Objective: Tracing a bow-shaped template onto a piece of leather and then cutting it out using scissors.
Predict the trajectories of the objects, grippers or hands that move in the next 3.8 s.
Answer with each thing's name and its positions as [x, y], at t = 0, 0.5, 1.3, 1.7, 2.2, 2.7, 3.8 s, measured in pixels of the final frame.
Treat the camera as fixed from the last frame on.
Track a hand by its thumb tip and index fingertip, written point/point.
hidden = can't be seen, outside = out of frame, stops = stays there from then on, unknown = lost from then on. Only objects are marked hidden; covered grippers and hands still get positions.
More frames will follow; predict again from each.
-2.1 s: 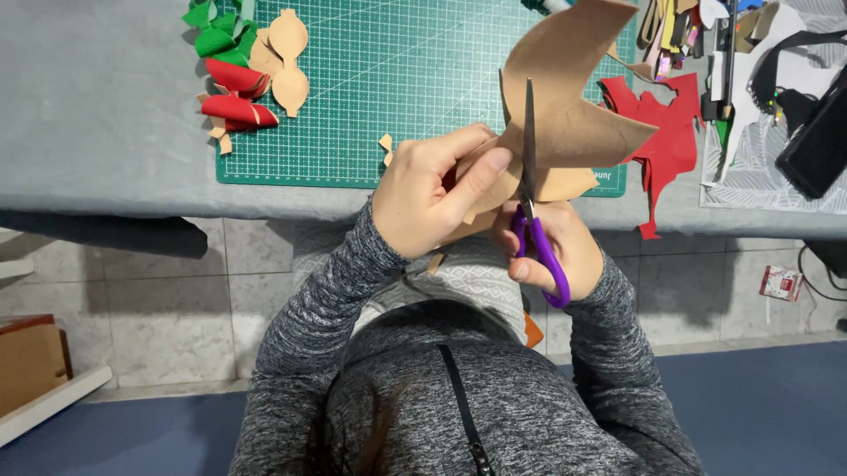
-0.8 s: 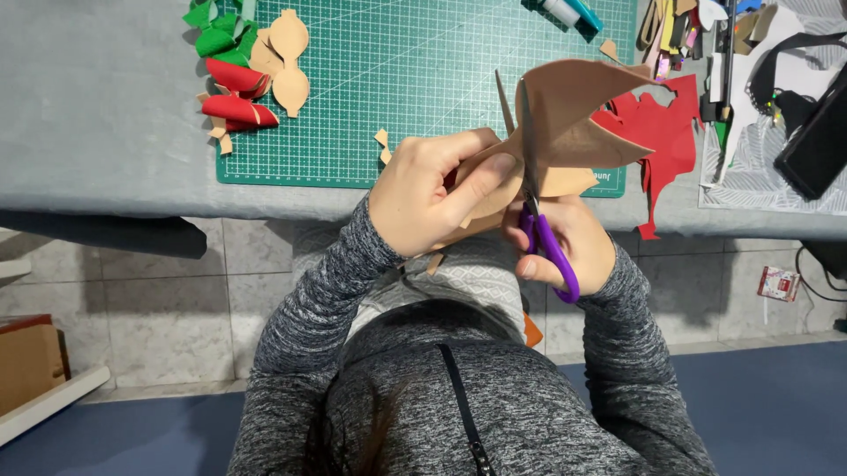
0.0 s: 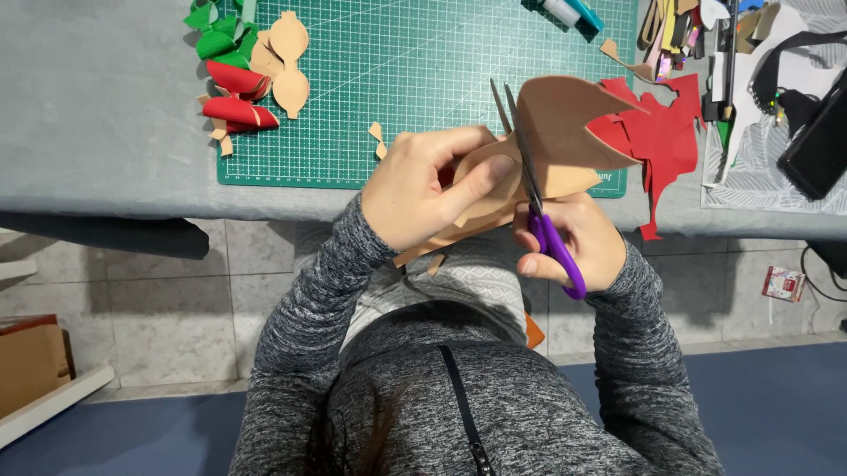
purple-handled scissors: [536, 209] [521, 212] [521, 206] [521, 206] [518, 207] [509, 200] [512, 198]
left hand: [503, 164]/[497, 164] [503, 149]/[502, 148] [506, 158]/[500, 159] [514, 133]/[517, 121] [507, 139]/[515, 102] [499, 152]/[510, 128] [499, 156]/[512, 136]
right hand: [514, 272]/[544, 249] [492, 268]/[495, 242] [486, 253]/[481, 242] [491, 258]/[484, 239] [487, 260]/[485, 245] [489, 269]/[475, 243] [498, 269]/[468, 215]

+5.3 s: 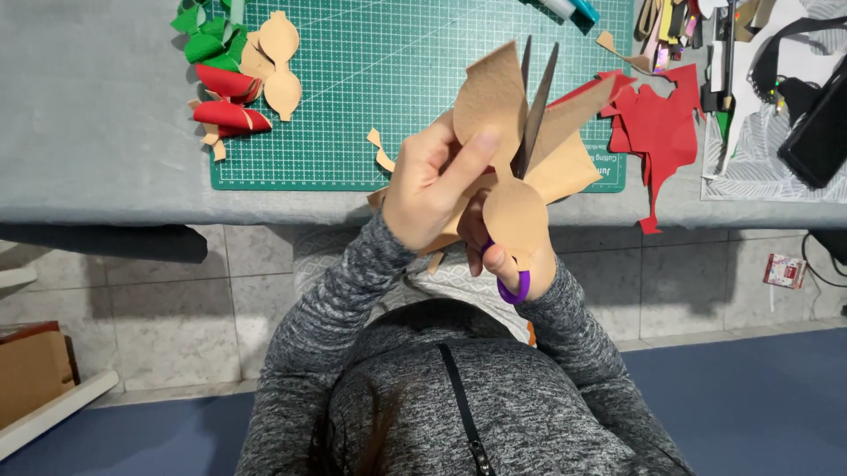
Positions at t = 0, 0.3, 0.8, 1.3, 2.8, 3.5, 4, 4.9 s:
purple-handled scissors: [517, 175] [518, 178] [515, 179] [515, 181] [516, 185] [512, 196] [514, 197] [518, 198]
tan leather bow piece: [503, 165] [505, 170] [500, 169] [495, 172] [490, 171] [474, 178] [472, 179] [474, 190]
left hand: [488, 143]/[508, 129] [496, 136]/[507, 134] [491, 135]/[505, 142] [488, 141]/[498, 150] [485, 137]/[488, 137] [482, 138]/[482, 142] [481, 143]/[475, 159] [489, 150]/[491, 151]
right hand: [494, 258]/[471, 206] [502, 258]/[482, 229] [501, 257]/[488, 235] [502, 250]/[486, 238] [500, 250]/[487, 221] [495, 264]/[498, 239] [497, 266]/[513, 243] [503, 267]/[515, 238]

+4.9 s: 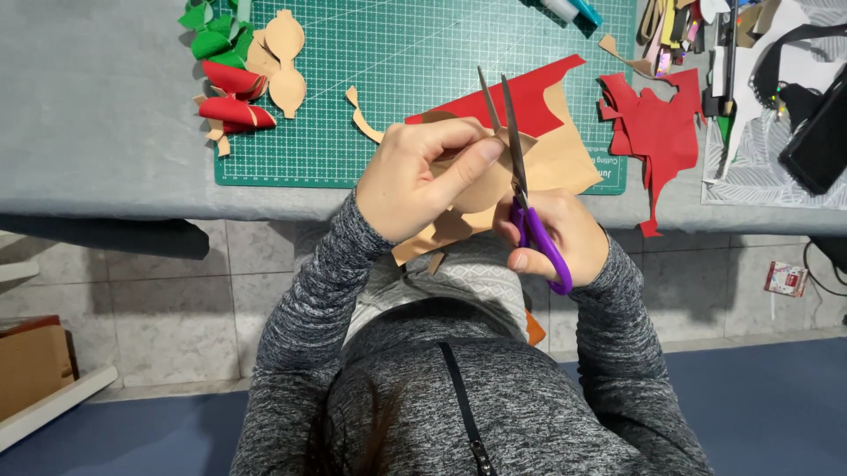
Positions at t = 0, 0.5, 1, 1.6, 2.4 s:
purple-handled scissors: [521, 198] [521, 200] [521, 199] [516, 198] [502, 172]
tan leather bow piece: [478, 189] [479, 192] [482, 189] [488, 192] [474, 163]
left hand: [493, 149]/[495, 150] [494, 154]/[499, 149] [493, 148]/[491, 151] [496, 148]/[494, 155] [476, 117]/[482, 120]
right hand: [506, 267]/[517, 239] [511, 271]/[517, 241] [505, 267]/[523, 242] [494, 263]/[497, 244] [464, 217]/[482, 218]

